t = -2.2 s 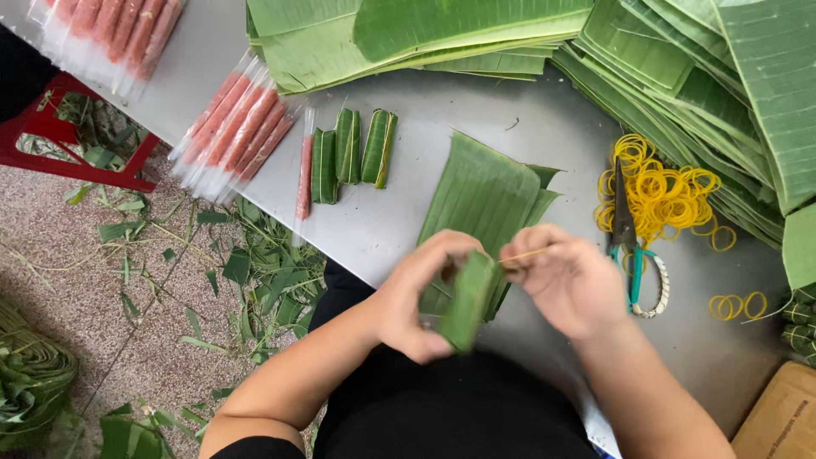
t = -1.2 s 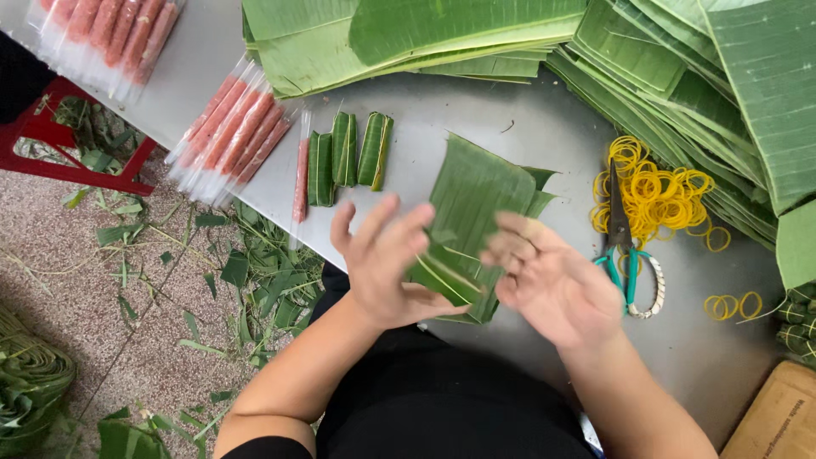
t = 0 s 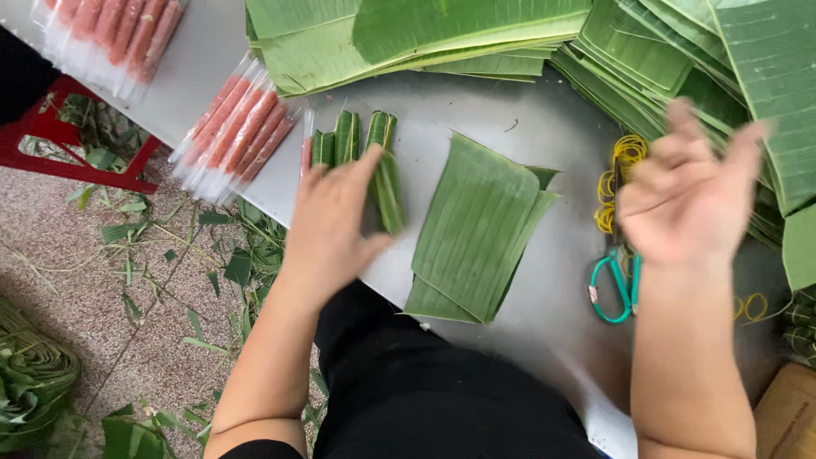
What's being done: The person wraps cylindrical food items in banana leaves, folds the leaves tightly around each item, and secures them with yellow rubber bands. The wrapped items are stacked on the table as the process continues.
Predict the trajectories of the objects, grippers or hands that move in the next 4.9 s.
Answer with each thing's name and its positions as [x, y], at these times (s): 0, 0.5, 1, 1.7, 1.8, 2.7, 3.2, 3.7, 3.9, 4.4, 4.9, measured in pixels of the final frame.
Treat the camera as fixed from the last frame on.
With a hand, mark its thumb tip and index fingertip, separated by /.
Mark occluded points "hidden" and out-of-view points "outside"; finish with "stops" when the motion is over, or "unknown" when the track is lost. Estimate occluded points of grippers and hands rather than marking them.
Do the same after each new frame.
banana leaf wrapped roll: [388, 194] [368, 150] stops
brown-edged banana leaf: [771, 89] [522, 145] [378, 180] [460, 208] [463, 207] [230, 190] [403, 181] [449, 296] [452, 327] [520, 218] [499, 222]
left hand: [395, 244]/[384, 161] [404, 212]/[427, 179] [346, 166]/[361, 152] [457, 242]/[471, 235] [462, 246]/[472, 243] [261, 166]/[289, 138] [430, 255]/[462, 220] [445, 236]/[475, 240] [481, 300]/[475, 298] [437, 246]/[415, 228] [309, 184]/[296, 177]
right hand: [741, 140]/[671, 140] [526, 257]/[523, 272] [568, 272]/[556, 296] [497, 266]/[505, 259] [493, 266]/[494, 259] [621, 219]/[618, 243] [414, 319]/[432, 253] [469, 355]/[460, 286] [477, 294]/[502, 272] [535, 254]/[536, 225] [492, 276]/[473, 252]

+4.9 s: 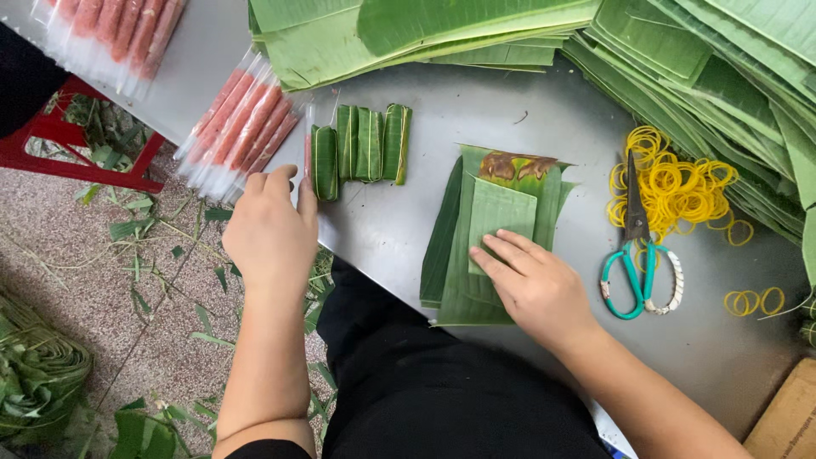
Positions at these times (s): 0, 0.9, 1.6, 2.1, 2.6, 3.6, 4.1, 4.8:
brown-edged banana leaf: [506, 219] [507, 215] [512, 212] [509, 198] [518, 186] [510, 236] hidden hidden
pink sausage in plastic sleeve: [309, 166] [501, 251] [513, 248] hidden hidden hidden hidden hidden
banana leaf wrapper: [482, 291] [482, 291] [482, 291] [482, 291] [482, 291] [516, 229] [513, 228] [512, 185]
left hand: [312, 181]/[299, 173] [455, 237]/[473, 248] [491, 276]/[496, 248] [494, 241]/[491, 223] [503, 219]/[502, 199] [491, 257]/[497, 243] [495, 258]/[497, 231] [493, 206]/[493, 167]
right hand: [498, 274]/[479, 250] [536, 262]/[527, 279] [515, 279]/[514, 248] [517, 246]/[521, 221] [524, 222]/[524, 196] [522, 266]/[527, 235] [511, 259]/[513, 230] [518, 210]/[517, 177]

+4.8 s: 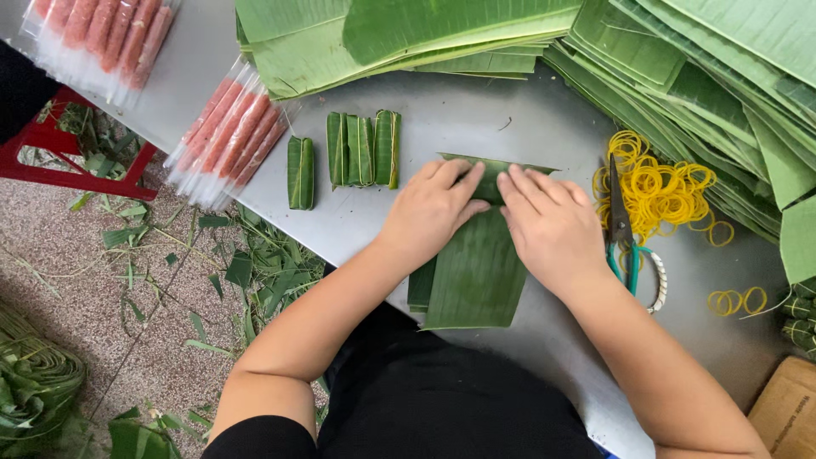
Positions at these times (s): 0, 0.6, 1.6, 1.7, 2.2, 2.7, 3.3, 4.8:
banana leaf wrapper: [491, 182] [475, 245] [460, 282] [469, 300] [466, 302] [486, 290] [489, 299] [463, 257]
left hand: [480, 207]/[479, 169] [469, 265]/[483, 229] [467, 309]/[478, 244] [469, 308]/[487, 259] [455, 290]/[492, 301] [478, 339]/[502, 247] [494, 352]/[481, 249] [470, 314]/[455, 214]
right hand: [504, 209]/[502, 177] [495, 250]/[481, 205] [467, 322]/[465, 257] [468, 322]/[465, 269] [467, 308]/[468, 277] [516, 261]/[499, 255] [619, 177]/[622, 170] [498, 316]/[495, 312]

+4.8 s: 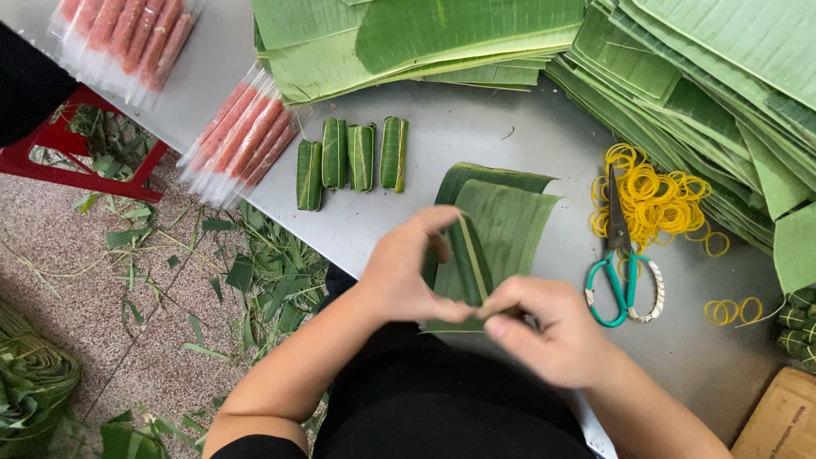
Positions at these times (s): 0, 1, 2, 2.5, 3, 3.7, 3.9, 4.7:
banana leaf wrapper: [468, 259] [481, 320] [397, 208] [320, 144] stops
light green banana leaf sheet: [504, 242] [504, 242] [504, 242] [491, 246] [494, 242] [495, 243] [482, 232] [468, 195]
dark green banana leaf sheet: [451, 189] [451, 189] [451, 189] [451, 189] [453, 202] [462, 226] [450, 195] [431, 297]
yellow rubber band: [473, 261] [506, 266] [399, 209] [321, 145] stops
left hand: [473, 316]/[460, 217] [485, 334]/[461, 283] [396, 261]/[383, 166] [432, 252]/[417, 201] [447, 262]/[447, 241] [454, 262]/[442, 243] [428, 240]/[424, 223] [470, 280]/[461, 260]
right hand: [501, 318]/[498, 314] [495, 294]/[485, 239] [486, 325]/[482, 275] [477, 311]/[477, 263] [471, 302]/[476, 249] [469, 303]/[477, 249] [468, 300]/[474, 246] [493, 286]/[485, 247]

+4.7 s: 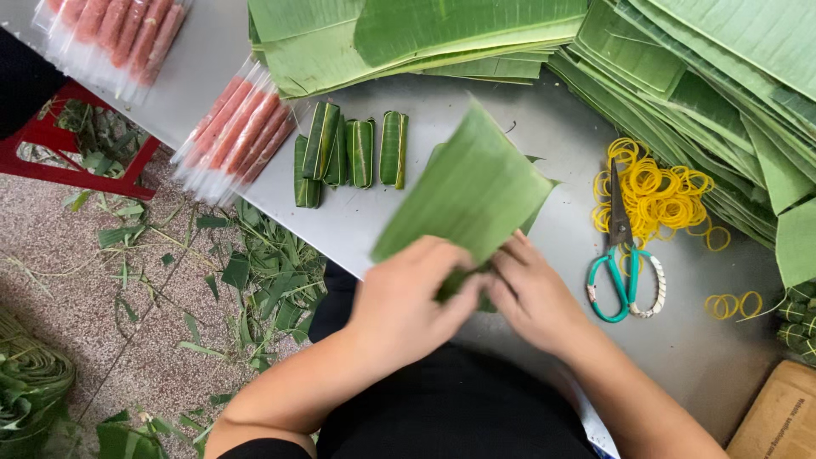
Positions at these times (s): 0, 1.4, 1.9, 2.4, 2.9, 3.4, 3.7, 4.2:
light green banana leaf sheet: [465, 194] [476, 216] stops
glossy rounded banana leaf: [451, 28] [486, 3] [473, 207] [488, 205] [467, 212] [448, 241] [470, 258] [462, 232]
left hand: [468, 282]/[459, 261] [468, 300]/[462, 253] [439, 218]/[454, 196] [408, 210]/[430, 201] [386, 189]/[393, 171] [452, 252]/[457, 233] [469, 260]/[475, 229] [467, 247]/[493, 230]
right hand: [492, 284]/[483, 246] outside [509, 258]/[498, 226] [481, 273]/[476, 258] [561, 288]/[534, 291] [493, 277]/[509, 242] [499, 299]/[488, 273] [491, 268]/[499, 240]

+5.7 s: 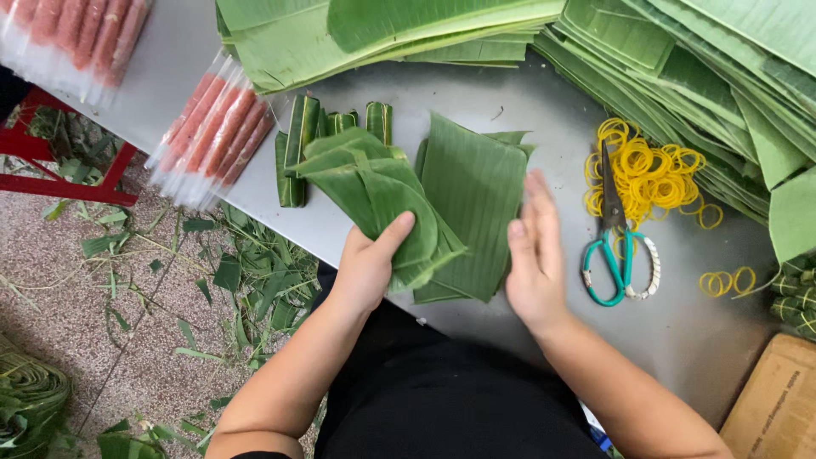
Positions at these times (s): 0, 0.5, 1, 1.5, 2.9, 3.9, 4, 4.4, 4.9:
glossy rounded banana leaf: [380, 204] [452, 303] [468, 330] [478, 198] [467, 206] [476, 191] [476, 188] [465, 196] [468, 227]
pink sausage in plastic sleeve: [247, 153] [247, 153] [247, 153] [253, 135] [467, 237] hidden hidden hidden hidden
left hand: [406, 219]/[413, 207] [434, 252]/[478, 254] [480, 323]/[480, 306] [266, 150]/[249, 132] [440, 237]/[428, 237] [466, 214]/[460, 192] [468, 202]/[463, 182] [443, 292]/[453, 276] [462, 238]/[466, 222]
right hand: [520, 226]/[530, 181] [461, 338]/[439, 303] [470, 296]/[508, 292] [474, 249]/[458, 224] [486, 245]/[502, 245] [484, 212]/[491, 192] [483, 208]/[488, 187] [479, 222]/[479, 194] [494, 234]/[490, 222]

